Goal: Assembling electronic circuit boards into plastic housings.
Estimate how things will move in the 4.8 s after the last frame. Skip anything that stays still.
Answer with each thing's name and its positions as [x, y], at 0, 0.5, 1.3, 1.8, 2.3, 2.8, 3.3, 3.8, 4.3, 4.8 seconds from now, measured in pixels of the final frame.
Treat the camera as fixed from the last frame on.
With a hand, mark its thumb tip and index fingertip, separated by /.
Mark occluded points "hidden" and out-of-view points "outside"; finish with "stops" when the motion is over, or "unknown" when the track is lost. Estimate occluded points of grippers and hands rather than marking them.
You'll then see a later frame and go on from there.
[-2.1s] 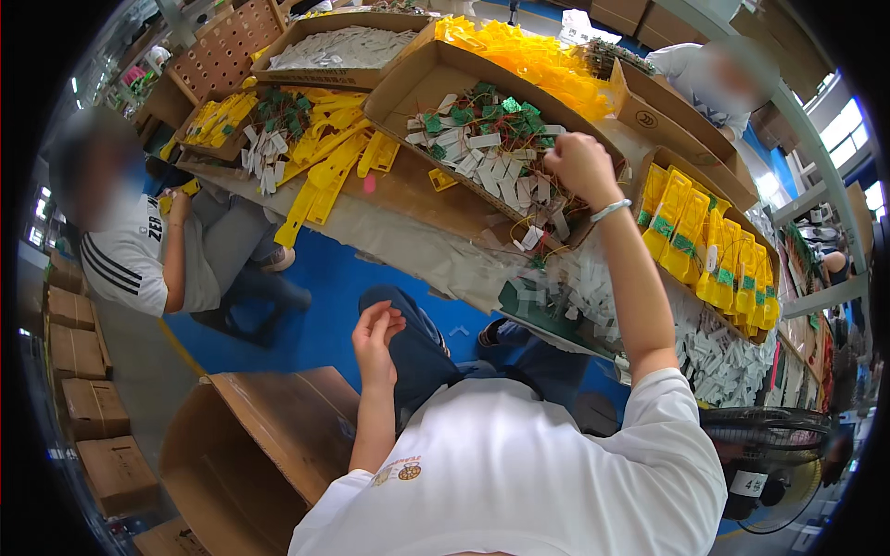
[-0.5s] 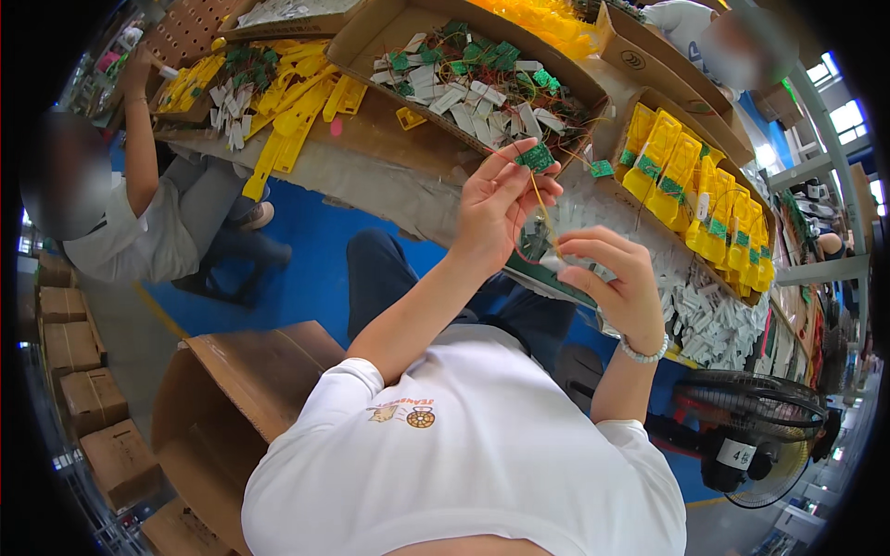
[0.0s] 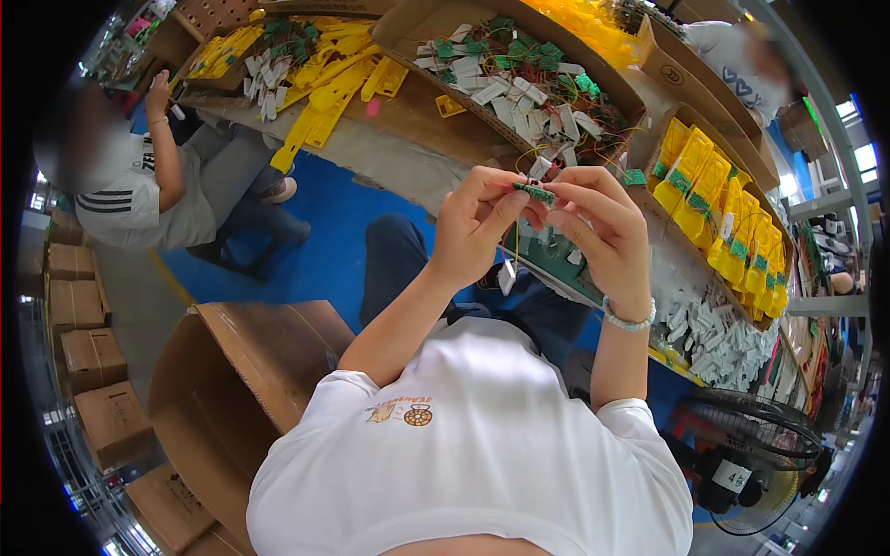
green circuit board with wires: [534, 192] [507, 209] [509, 162] [503, 167] [425, 160] [397, 173] [424, 183] [436, 189] [476, 203] [459, 157]
yellow plastic housing: [293, 140] [293, 140] [293, 140] [304, 130] [304, 129] [404, 121] [422, 123] [438, 122] [489, 129] [455, 109]
left hand: [525, 200]/[528, 186] [494, 219]/[496, 194] [420, 183]/[407, 155] [301, 154]/[286, 140] [299, 147]/[303, 128] [364, 164]/[379, 127] [391, 173]/[402, 132] [397, 178]/[413, 134] [439, 184]/[454, 145] [415, 140]/[449, 97]
right hand: [557, 215]/[552, 190] [527, 219]/[534, 186] [521, 171]/[512, 153] [515, 167]/[503, 152] [449, 155]/[442, 145] [419, 166]/[419, 154] [450, 175]/[452, 156] [466, 184]/[469, 156] [507, 195]/[513, 162] [506, 234]/[495, 198]

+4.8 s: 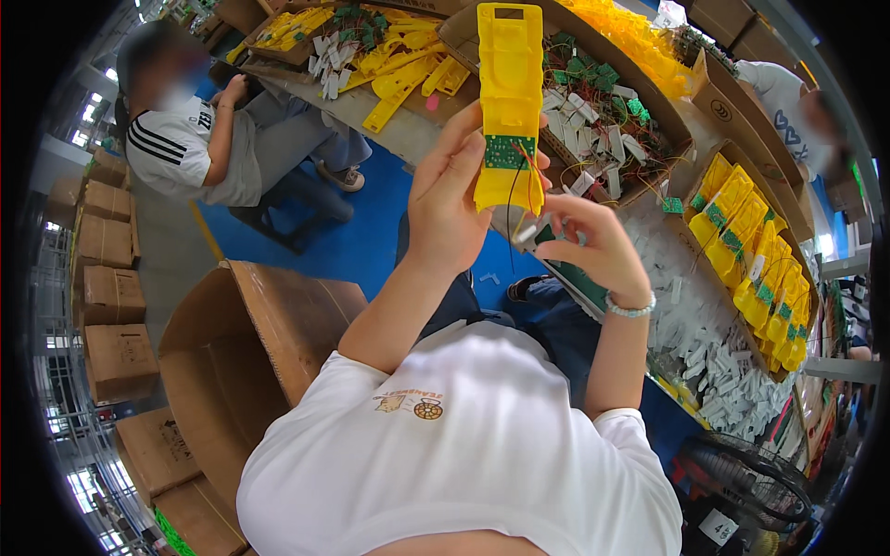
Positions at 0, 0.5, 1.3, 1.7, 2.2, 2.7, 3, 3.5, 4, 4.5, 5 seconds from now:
green circuit board with wires: [509, 153] [515, 165] [512, 246] [514, 248] [477, 204] [351, 204] [322, 202] [315, 152] [383, 151] hidden hidden
yellow plastic housing: [510, 108] [515, 108] [543, 183] [547, 186] [468, 133] [322, 156] [290, 159] [257, 131] [308, 135] [421, 123] [474, 118]
white oval port cover: hidden hidden hidden hidden hidden hidden hidden outside [397, 143] [481, 152] [502, 151]
left hand: [470, 130]/[507, 97] [492, 155]/[494, 102] [511, 203]/[544, 180] [515, 206]/[546, 192] [472, 185]/[471, 146] [332, 186]/[355, 174] [299, 188]/[316, 171] [284, 136]/[304, 113] [327, 115]/[357, 83] [426, 97]/[446, 70] [459, 105]/[469, 72]
right hand: [543, 238]/[538, 201] [507, 234]/[501, 230] [596, 151]/[597, 119] [539, 171]/[536, 151] [497, 144]/[497, 119] outside outside outside [406, 151]/[401, 118] [499, 152]/[499, 117] [514, 150]/[515, 124]

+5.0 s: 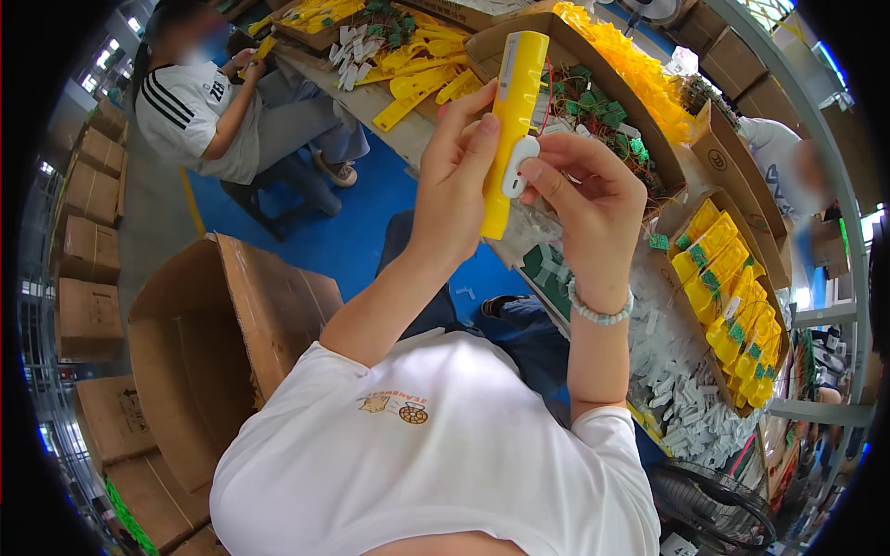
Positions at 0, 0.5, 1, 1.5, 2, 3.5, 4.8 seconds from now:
green circuit board with wires: hidden hidden [510, 168] [526, 194] [551, 220] [547, 226] hidden
yellow plastic housing: [513, 132] [535, 146] [500, 127] [490, 128] [509, 146] [492, 137] [566, 169]
white oval port cover: [520, 167] [534, 185] [489, 157] [500, 194] [520, 220] [512, 228] [573, 198]
left hand: [490, 118]/[501, 89] [516, 139]/[522, 110] [473, 115]/[505, 93] [459, 158]/[533, 115] [487, 190]/[556, 136] [454, 204]/[564, 159] [557, 171]/[558, 118]
right hand: [532, 168]/[536, 145] [545, 184]/[550, 169] [544, 185]/[561, 149] [515, 215]/[560, 174] [537, 242]/[588, 208] [535, 266]/[590, 219] [577, 231]/[580, 195]

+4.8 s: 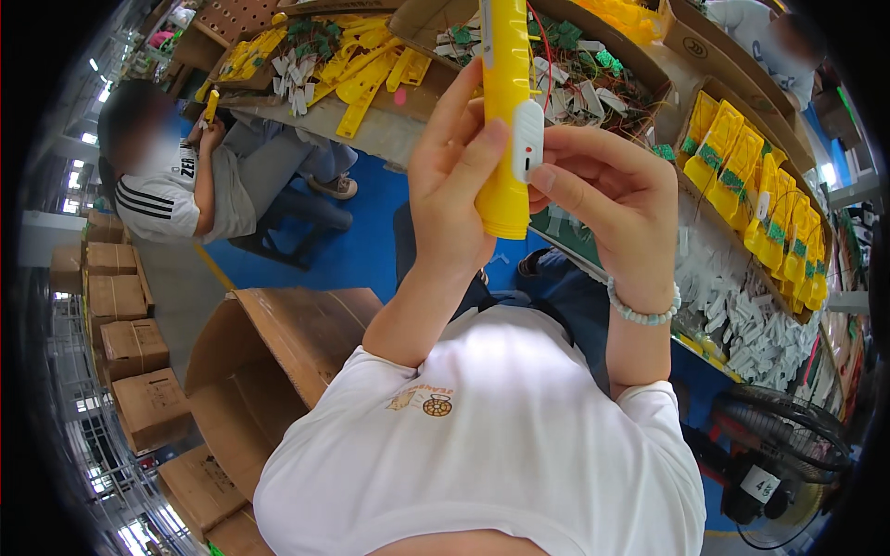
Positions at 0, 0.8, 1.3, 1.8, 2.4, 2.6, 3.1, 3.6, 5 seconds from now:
green circuit board with wires: hidden [512, 169] [511, 175] [521, 163] [536, 166] [532, 176] [521, 177] [513, 185] [757, 237]
yellow plastic housing: [506, 111] [505, 121] [507, 129] [497, 116] [468, 129] [455, 143] [439, 148] [433, 154] [756, 197]
white oval port cover: [527, 140] [486, 151] [483, 158] [488, 159] [507, 183] [503, 198] [493, 201] [485, 208] [750, 219]
left hand: [493, 119]/[479, 61] [454, 129]/[521, 96] [459, 129]/[546, 109] [462, 133]/[530, 106] [428, 150]/[477, 86] [406, 150]/[474, 82] [380, 158]/[454, 96] [369, 161]/[441, 110] [489, 201]/[495, 185]
right hand: [543, 176]/[535, 134] [535, 194]/[546, 158] [538, 197]/[558, 175] [545, 193]/[564, 164] [542, 203]/[570, 145] [536, 208]/[558, 148] [532, 211]/[549, 158] [529, 223]/[543, 173] [745, 241]/[762, 241]

